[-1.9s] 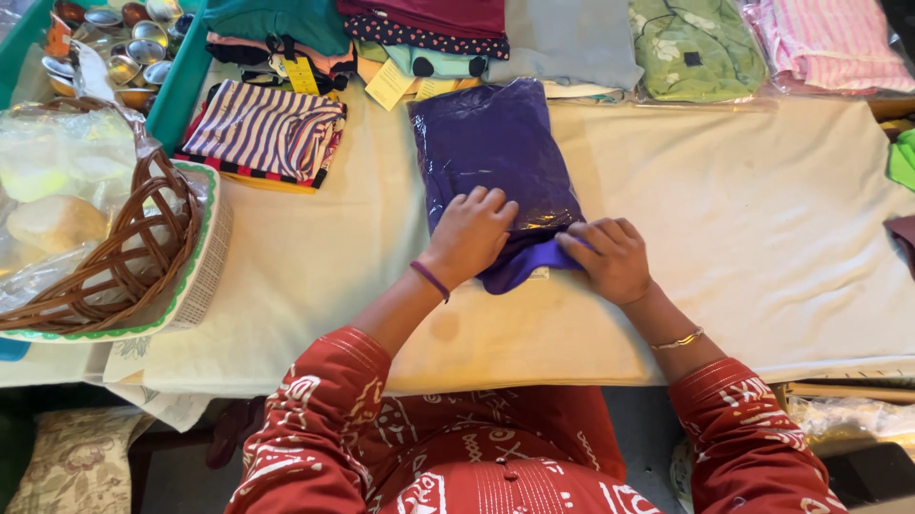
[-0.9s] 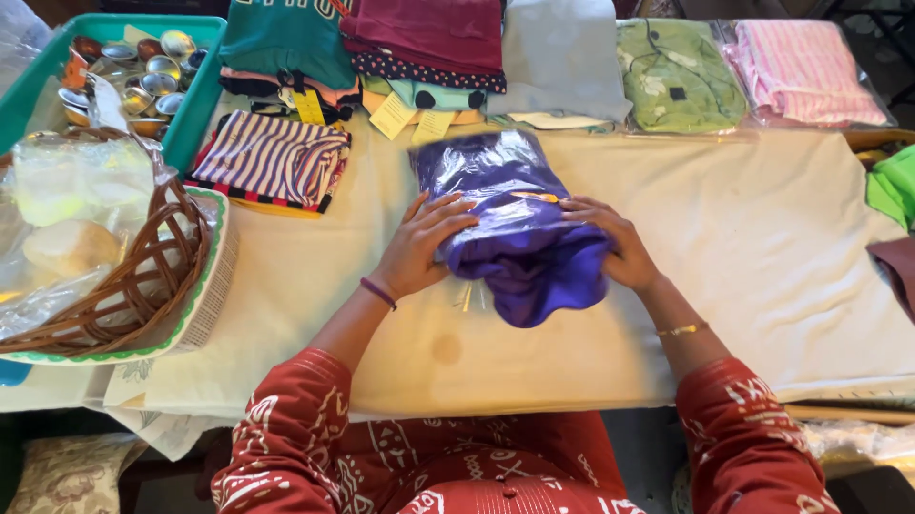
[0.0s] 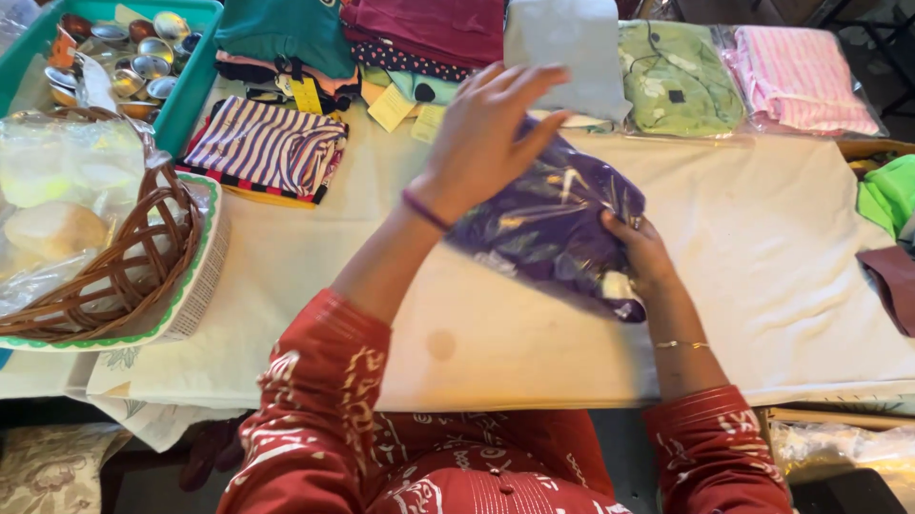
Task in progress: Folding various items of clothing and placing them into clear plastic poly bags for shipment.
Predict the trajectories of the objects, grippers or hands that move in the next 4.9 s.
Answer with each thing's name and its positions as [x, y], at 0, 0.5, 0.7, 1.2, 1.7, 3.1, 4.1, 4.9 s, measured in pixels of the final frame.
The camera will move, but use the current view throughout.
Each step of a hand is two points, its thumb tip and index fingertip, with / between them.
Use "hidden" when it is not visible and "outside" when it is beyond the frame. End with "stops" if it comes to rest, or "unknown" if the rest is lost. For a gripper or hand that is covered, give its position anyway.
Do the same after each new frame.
purple shirt in clear poly bag: [550, 217] [573, 228] [572, 220] [647, 218] [735, 40] [680, 71] stops
folded maroon garment: [425, 29] [425, 29] [425, 29] [425, 29] [425, 29] [441, 11] [461, 6] [494, 216]
left hand: [568, 130]/[563, 85] [484, 223]/[482, 174] [483, 193]/[492, 156] [541, 314]/[560, 261] [534, 305]/[548, 277] [548, 311]/[560, 285] [547, 279]/[555, 258] [439, 212]/[427, 186]
right hand: [604, 216]/[603, 204] [631, 219]/[676, 162] [604, 202]/[646, 136] [688, 220]/[700, 195] [771, 30]/[802, 5] [491, 30]/[510, 31] outside [575, 251]/[563, 214]

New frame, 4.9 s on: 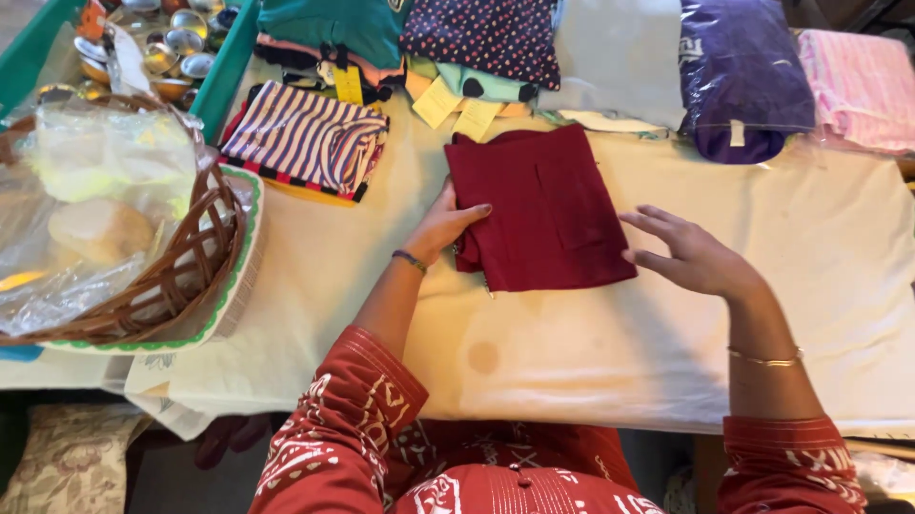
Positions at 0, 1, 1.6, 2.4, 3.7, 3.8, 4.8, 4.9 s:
folded maroon garment: [539, 208] [537, 196] [537, 200] [560, 192] [909, 235] [904, 238] [872, 261] [872, 261]
left hand: [489, 201]/[476, 171] [473, 162]/[462, 155] [485, 184]/[450, 135] [512, 198]/[484, 151] [561, 274]/[571, 251] [562, 274]/[573, 248] [495, 227]/[492, 187] [493, 220]/[488, 181]
right hand: [627, 256]/[618, 216] [600, 170]/[612, 161] [585, 180]/[597, 161] [584, 205]/[593, 157] [797, 232]/[836, 201] [796, 228]/[830, 202] [696, 386]/[704, 342] [757, 414]/[781, 380]

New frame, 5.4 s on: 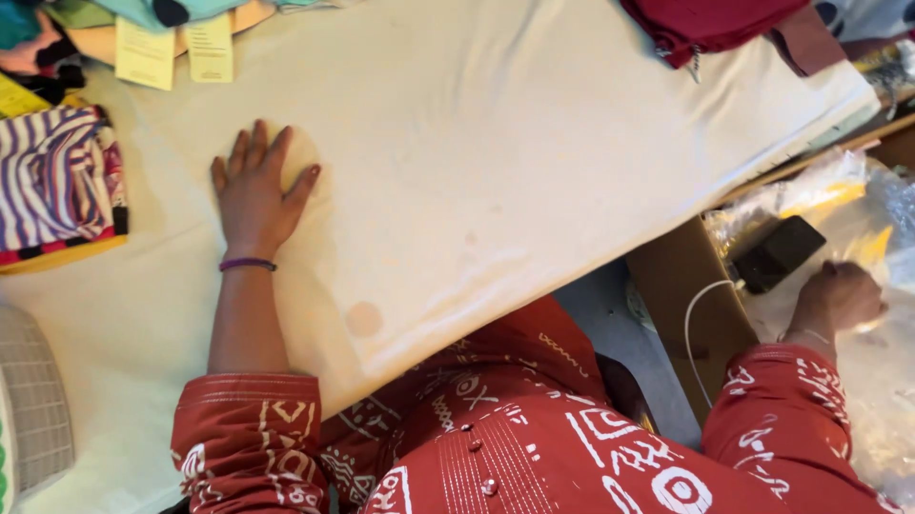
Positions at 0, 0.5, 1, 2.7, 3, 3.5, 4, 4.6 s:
navy garment with pink dots: outside outside outside hidden outside [341, 136] [326, 142] [359, 135]
clear plastic poly bag: [858, 264] [896, 281] [434, 102] [398, 165] stops
left hand: [319, 173]/[290, 131] [325, 168]/[301, 130] [362, 176]/[334, 115] unknown
right hand: [824, 267]/[850, 277] outside [428, 168]/[401, 118] [379, 199]/[349, 160] [444, 45]/[418, 24] [420, 61]/[393, 62] [388, 160]/[373, 52] [376, 127]/[368, 116]

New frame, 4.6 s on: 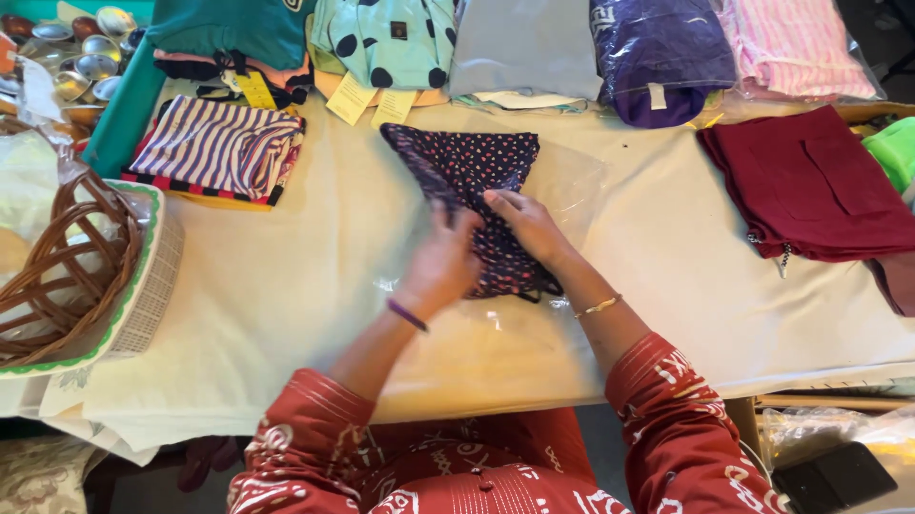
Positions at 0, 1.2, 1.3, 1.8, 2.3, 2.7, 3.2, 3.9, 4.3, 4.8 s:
navy garment with pink dots: [476, 200] [567, 191] [563, 191] [557, 200] [590, 161] [596, 156] [573, 162] [553, 190] [478, 335] [476, 267]
clear plastic poly bag: [522, 236] [465, 238] [460, 240] [457, 236] [453, 194] [268, 220] [293, 231] [344, 249] [413, 178] [440, 134]
left hand: [473, 259]/[474, 219] [453, 317]/[459, 292] [442, 305]/[450, 295] [459, 293]/[455, 292] [425, 251]/[418, 199] [263, 265]/[202, 259] [310, 258]/[312, 250] [357, 274]/[371, 241] [427, 206]/[429, 198] [422, 233]/[428, 226]
right hand: [490, 201]/[486, 193] [563, 197]/[564, 165] [560, 209]/[556, 186] [551, 216]/[541, 184] [585, 165]/[596, 140] [594, 173]/[601, 141] [581, 176]/[583, 143] [577, 209]/[566, 169] [551, 339]/[481, 310] [496, 282]/[477, 230]

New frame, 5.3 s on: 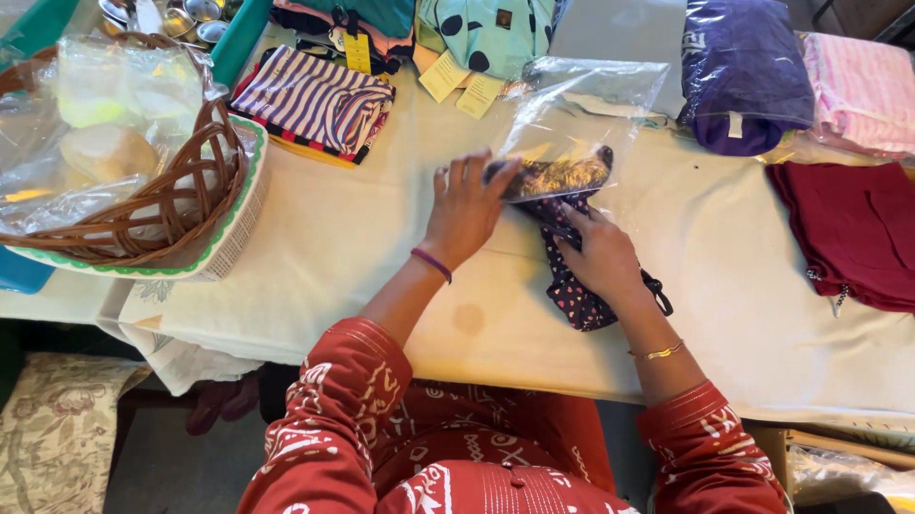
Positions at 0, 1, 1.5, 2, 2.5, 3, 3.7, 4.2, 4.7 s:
navy garment with pink dots: [572, 228] [514, 198] [485, 205] [496, 229] [488, 238] [489, 244] [489, 191] stops
clear plastic poly bag: [575, 128] [514, 198] [499, 211] [512, 226] [508, 234] [505, 240] [508, 205] stops
left hand: [485, 194]/[512, 163] [591, 279]/[619, 241] [569, 286]/[596, 247] [447, 153]/[435, 129] [424, 156]/[418, 158] [429, 161]/[418, 173] [443, 123]/[439, 114] [485, 170]/[469, 131] [486, 166]/[466, 129]
right hand: [557, 241]/[568, 204] [562, 204]/[548, 188] [523, 211]/[520, 187] [494, 273]/[477, 213] [452, 227]/[456, 169] [451, 253]/[427, 200] [493, 285]/[463, 252] [521, 285]/[516, 228] [543, 266]/[516, 237]

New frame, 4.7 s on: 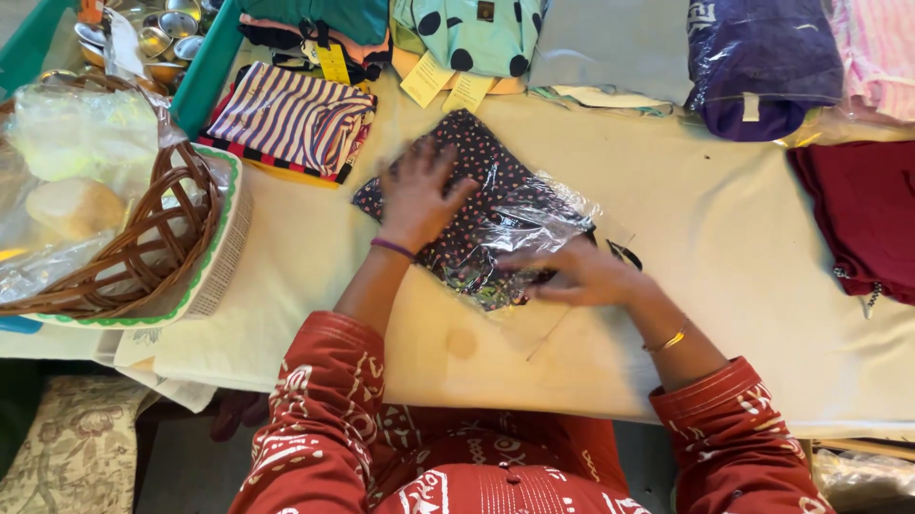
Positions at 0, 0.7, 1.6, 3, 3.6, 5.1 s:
navy garment with pink dots: [475, 211] [484, 208] [481, 197] [477, 192] [486, 189] [499, 194]
clear plastic poly bag: [490, 226] [495, 221] [494, 213] [487, 207] [497, 204] [502, 200]
left hand: [471, 186]/[449, 145] [506, 194]/[479, 141] [523, 200]/[551, 186] [539, 264]/[577, 234] [495, 340]/[497, 260] [502, 316]/[499, 295]
right hand: [533, 298]/[503, 266] [593, 293]/[607, 265] [650, 229]/[634, 208] [595, 249]/[586, 240] [596, 274]/[580, 250] [596, 215]/[604, 238]

